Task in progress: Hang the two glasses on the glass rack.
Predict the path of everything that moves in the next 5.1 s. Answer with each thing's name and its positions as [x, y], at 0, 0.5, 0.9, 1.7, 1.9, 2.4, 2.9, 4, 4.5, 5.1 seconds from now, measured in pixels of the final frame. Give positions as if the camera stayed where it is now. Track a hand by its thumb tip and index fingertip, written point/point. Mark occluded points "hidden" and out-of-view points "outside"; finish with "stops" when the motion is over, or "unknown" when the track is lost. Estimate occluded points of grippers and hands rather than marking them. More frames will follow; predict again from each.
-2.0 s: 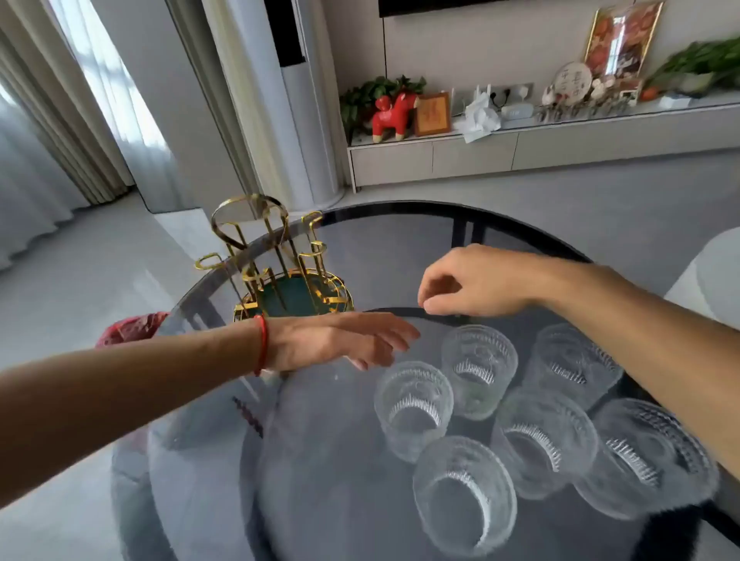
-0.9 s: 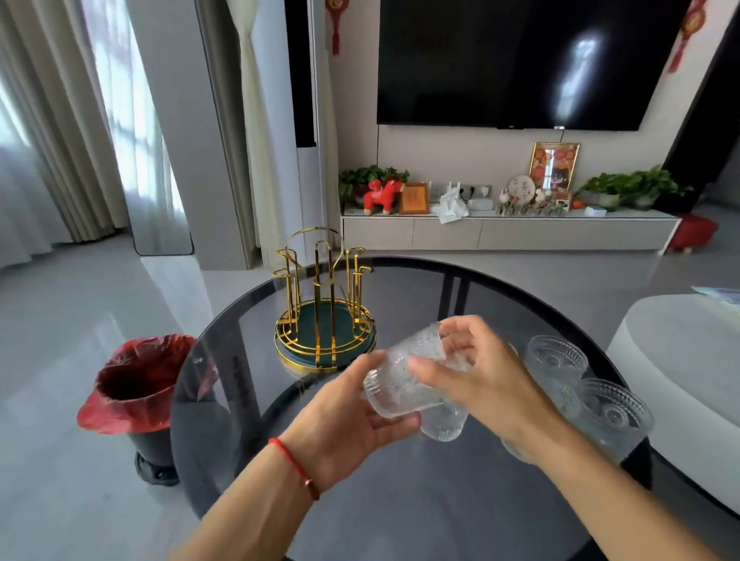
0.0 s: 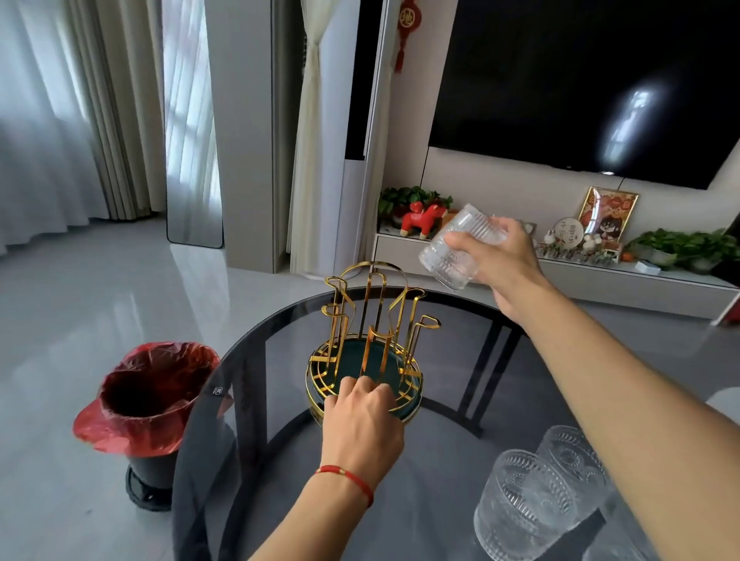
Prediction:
clear ribbed glass: [460, 246] [390, 258] [377, 296] stops
clear ribbed glass: [523, 507] [523, 507] [523, 507] [523, 507] [523, 507] [516, 512] [448, 431] [350, 230] [332, 284] [329, 310]
left hand: [392, 402]/[394, 391] [375, 406]/[380, 392] [390, 401]/[379, 390] [410, 430]/[406, 408] [462, 496]/[467, 432] [550, 559]/[533, 463] [463, 453]/[417, 406] [356, 422]/[369, 383] [348, 434]/[360, 388] [353, 437]/[356, 399]
right hand: [444, 238]/[480, 221] [383, 265]/[399, 230] [381, 313]/[370, 271] [484, 340]/[471, 326] [514, 487]/[482, 429] [544, 510]/[528, 469] [511, 433]/[478, 423] [343, 199]/[372, 190] [311, 264]/[334, 248] [319, 276]/[342, 266]

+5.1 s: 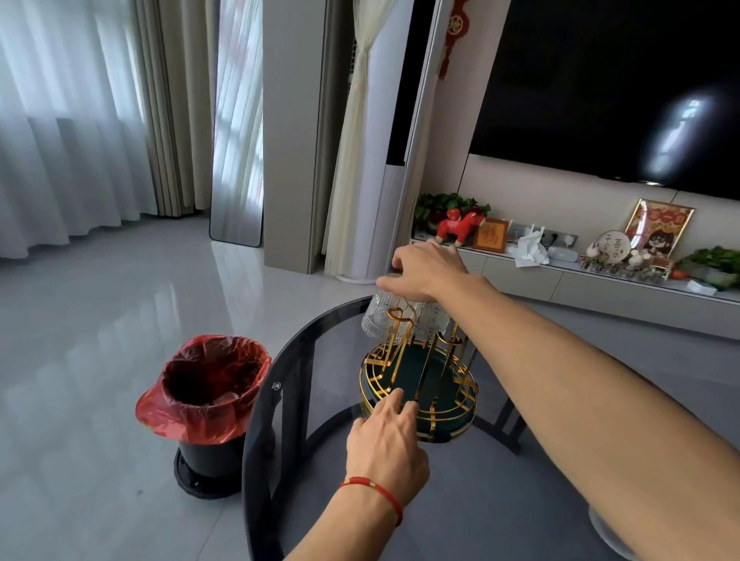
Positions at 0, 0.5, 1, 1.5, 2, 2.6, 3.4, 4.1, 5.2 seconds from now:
clear ribbed glass: hidden hidden [649, 507] [585, 496] [555, 447] [572, 340] [473, 318] [476, 326] [475, 326]
left hand: [412, 441]/[413, 403] [480, 461]/[476, 421] [539, 499]/[544, 460] [592, 559]/[573, 444] [590, 471]/[516, 416] [454, 448]/[456, 420] [436, 438]/[444, 407] [447, 440]/[449, 416] outside
right hand: [380, 279]/[400, 269] [581, 455]/[593, 423] [621, 496]/[643, 448] [564, 521]/[576, 430] [594, 453]/[559, 443] [613, 314]/[616, 316] [462, 293]/[497, 271] [478, 321]/[500, 296] outside

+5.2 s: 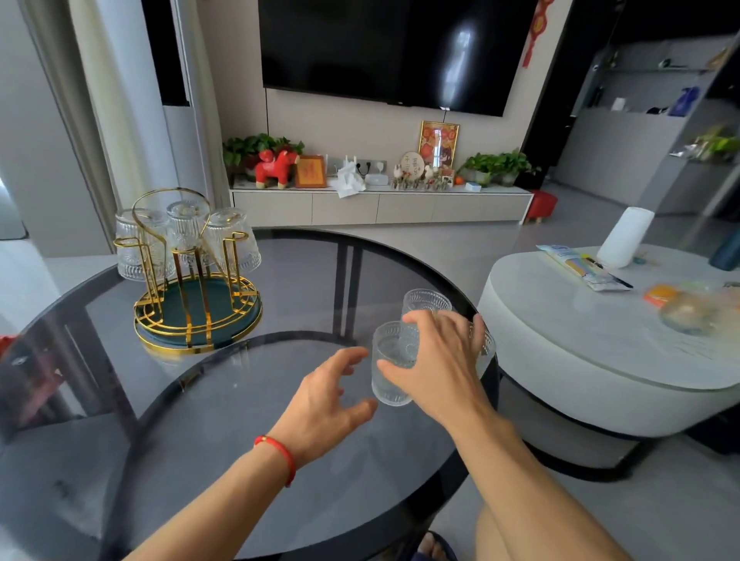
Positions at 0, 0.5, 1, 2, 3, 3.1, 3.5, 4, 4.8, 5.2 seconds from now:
clear ribbed glass: [395, 363] [328, 350] [280, 295] [146, 268] [138, 270] stops
clear ribbed glass: [483, 349] [483, 349] [483, 349] [483, 349] [483, 349] [483, 349] [459, 363] [342, 362] [295, 273] [259, 232]
left hand: [375, 399]/[367, 348] [344, 352]/[306, 325] [241, 315]/[245, 292] [199, 355]/[202, 339] [380, 391]/[381, 356] [388, 399]/[390, 371] [383, 403]/[390, 388] [368, 384]/[342, 335] [238, 345]/[235, 318] [242, 357]/[243, 330]
right hand: [377, 362]/[405, 319] [332, 330]/[343, 309] [297, 280]/[283, 284] [112, 246]/[150, 222] [437, 335]/[452, 320] [442, 345]/[481, 322] [439, 368]/[474, 339] [339, 406]/[338, 329] [319, 262]/[320, 268] [263, 213]/[300, 203]

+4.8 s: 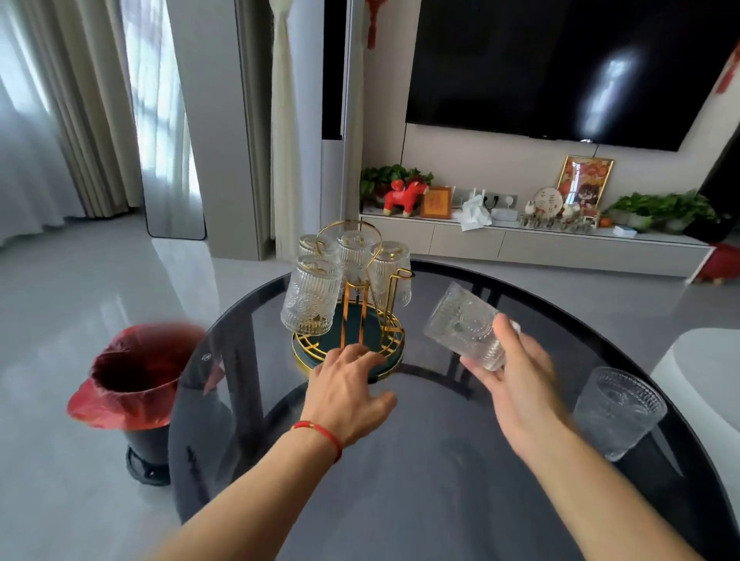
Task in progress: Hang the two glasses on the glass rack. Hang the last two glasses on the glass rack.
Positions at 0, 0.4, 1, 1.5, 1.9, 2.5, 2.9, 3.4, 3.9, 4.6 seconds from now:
clear ribbed glass: [471, 326] [441, 277] [393, 279] [393, 298] [397, 301] [397, 301] [397, 301] [397, 301] [397, 301] hidden
clear ribbed glass: [615, 412] [615, 412] [615, 412] [615, 412] [615, 412] [594, 413] [505, 411] [428, 323] [365, 276] [354, 310]
left hand: [393, 392]/[387, 357] [393, 404]/[391, 370] [386, 399]/[381, 369] [390, 399]/[384, 368] [409, 401]/[408, 373] [526, 437]/[517, 398] [507, 399]/[475, 362] [364, 379]/[366, 355] [356, 388]/[360, 365] [355, 393]/[360, 372]
right hand: [496, 318]/[488, 321] [445, 255]/[479, 247] [379, 265]/[414, 232] [377, 289]/[406, 250] [486, 374]/[494, 328] [568, 439]/[600, 403] [503, 439]/[508, 380] [437, 332]/[455, 277] [349, 262]/[369, 219] [337, 289]/[350, 272]

